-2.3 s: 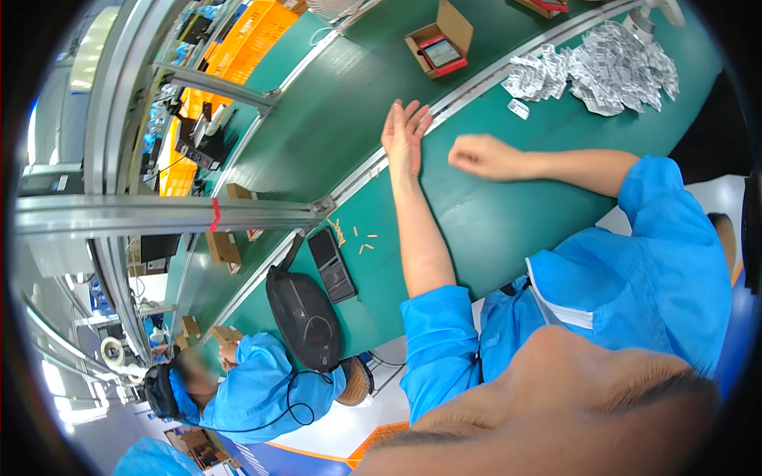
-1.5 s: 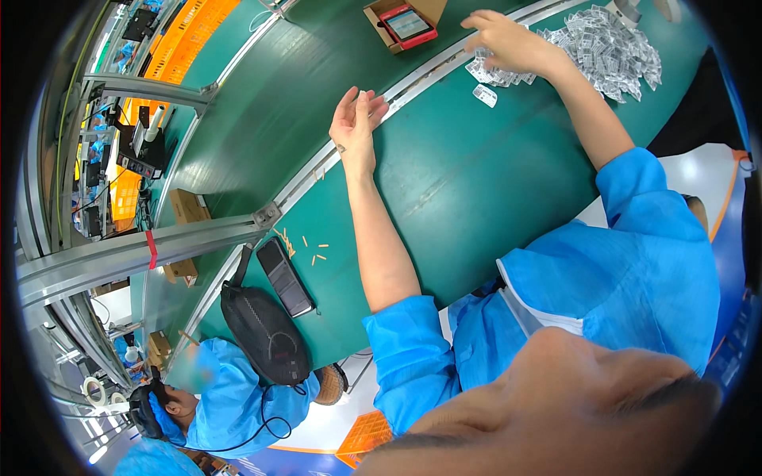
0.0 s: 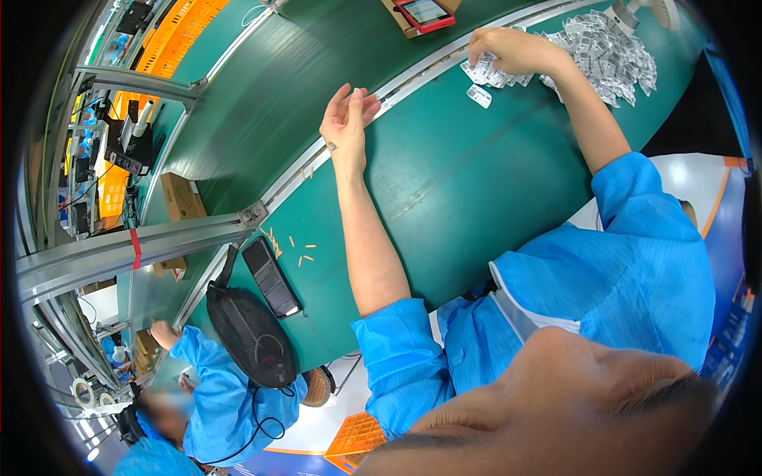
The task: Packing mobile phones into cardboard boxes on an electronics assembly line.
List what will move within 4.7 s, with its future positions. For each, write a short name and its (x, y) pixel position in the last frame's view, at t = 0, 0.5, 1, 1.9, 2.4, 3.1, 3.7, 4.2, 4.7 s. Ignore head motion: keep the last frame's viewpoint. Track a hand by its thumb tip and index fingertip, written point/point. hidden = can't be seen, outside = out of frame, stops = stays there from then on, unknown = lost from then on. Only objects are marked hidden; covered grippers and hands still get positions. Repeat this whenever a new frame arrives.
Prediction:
brown cardboard box: (181, 199) (181, 199) (181, 199) (181, 199) (185, 182) (262, 168) (360, 40) stops
red mobile phone: hidden hidden hidden hidden hidden hidden (263, 202) (251, 238) (265, 221)
right hand: (502, 64)/(479, 61) (487, 62)/(465, 45) (414, 210)/(414, 195) (269, 158)/(275, 150) (199, 196)/(213, 182) (315, 144)/(285, 136) (364, 79)/(362, 79) (333, 150)/(328, 148) (424, 135)/(427, 128)

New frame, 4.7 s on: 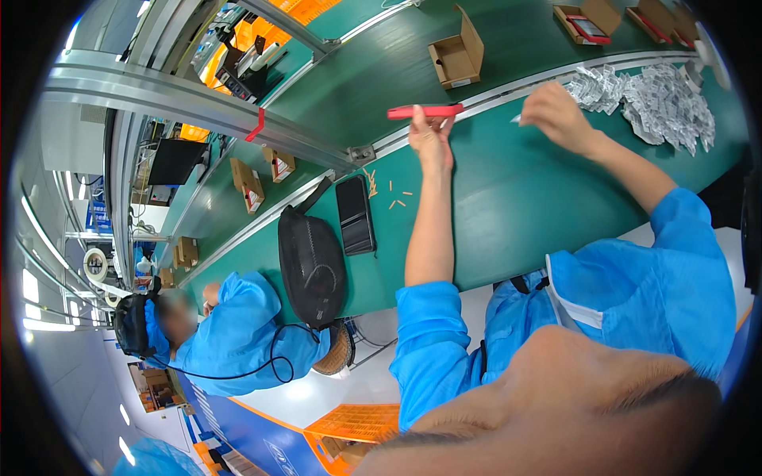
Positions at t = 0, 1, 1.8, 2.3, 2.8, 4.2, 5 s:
red mobile phone: (425, 112) (494, 63) (551, 42) stops
left hand: (422, 106)/(435, 104) (435, 103)/(453, 92) (476, 112)/(473, 105) (478, 113)/(475, 105) (478, 113)/(476, 105) (477, 115)/(474, 107) (447, 115)/(439, 111)
right hand: (534, 123)/(538, 118) (504, 75)/(495, 84) (480, 163)/(477, 157) (481, 163)/(477, 156) (480, 162)/(475, 155) (478, 163)/(474, 158) (378, 105)/(384, 96)

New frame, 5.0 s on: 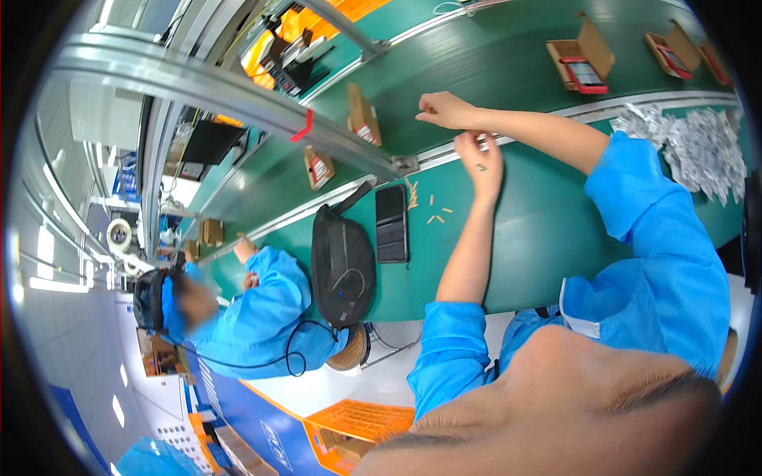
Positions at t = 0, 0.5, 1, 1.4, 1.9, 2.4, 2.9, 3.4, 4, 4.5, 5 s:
brown cardboard box: (363, 117) (387, 110) (458, 146) (505, 75) (585, 72) stops
red mobile phone: hidden (388, 118) (428, 122) (472, 129) (469, 136) (501, 142) (486, 136) (519, 131) (581, 84) stops
brown cardboard box: hidden hidden hidden hidden hidden hidden hidden (355, 125) (355, 125) (355, 125) (408, 115)
left hand: (488, 136)/(480, 131) (483, 131)/(473, 128) (453, 135)/(457, 117) (449, 131)/(463, 112) (470, 120)/(472, 126) (496, 128)/(498, 130) (458, 127)/(481, 121) (486, 126)/(510, 112) (489, 126)/(491, 115) (431, 122)/(409, 120) (393, 107)/(380, 103)
right hand: (419, 118)/(425, 109) (406, 96)/(410, 97) (489, 138)/(472, 123) (525, 74)/(527, 76) (504, 138)/(500, 133) (539, 164)/(533, 160) (579, 161)/(583, 154) (553, 139)/(544, 148) (534, 127)/(531, 129) (523, 172)/(523, 167) (524, 167)/(523, 163)

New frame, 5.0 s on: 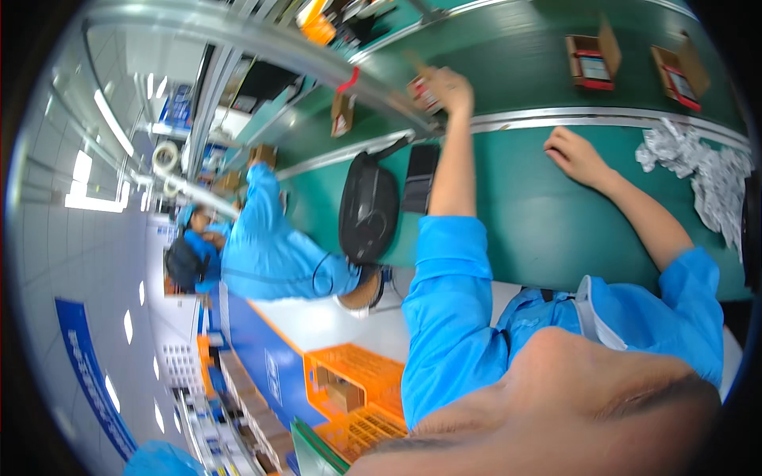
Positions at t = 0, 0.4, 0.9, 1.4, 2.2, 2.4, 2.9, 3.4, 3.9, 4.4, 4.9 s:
brown cardboard box: (425, 86) (477, 86) (452, 87) (520, 53) (541, 72) stops
red mobile phone: (425, 94) (459, 114) (453, 133) (465, 130) (466, 136) (464, 137) (482, 148) (562, 88) (616, 76) stops
left hand: (419, 74)/(406, 69) (535, 77)/(522, 63) (476, 96)/(473, 83) (469, 99)/(487, 81) (497, 91)/(495, 97) (483, 95)/(499, 95) (475, 98)/(505, 81) (510, 96)/(525, 83) (531, 101)/(534, 94) (536, 105)/(536, 95) (536, 105)/(537, 95)
right hand: (539, 148)/(539, 144) (551, 101)/(557, 76) (503, 78)/(492, 59) (547, 51)/(543, 34) (524, 114)/(519, 108) (534, 153)/(533, 147) (611, 122)/(613, 111) (561, 76)/(553, 86) (538, 161)/(538, 154) stops

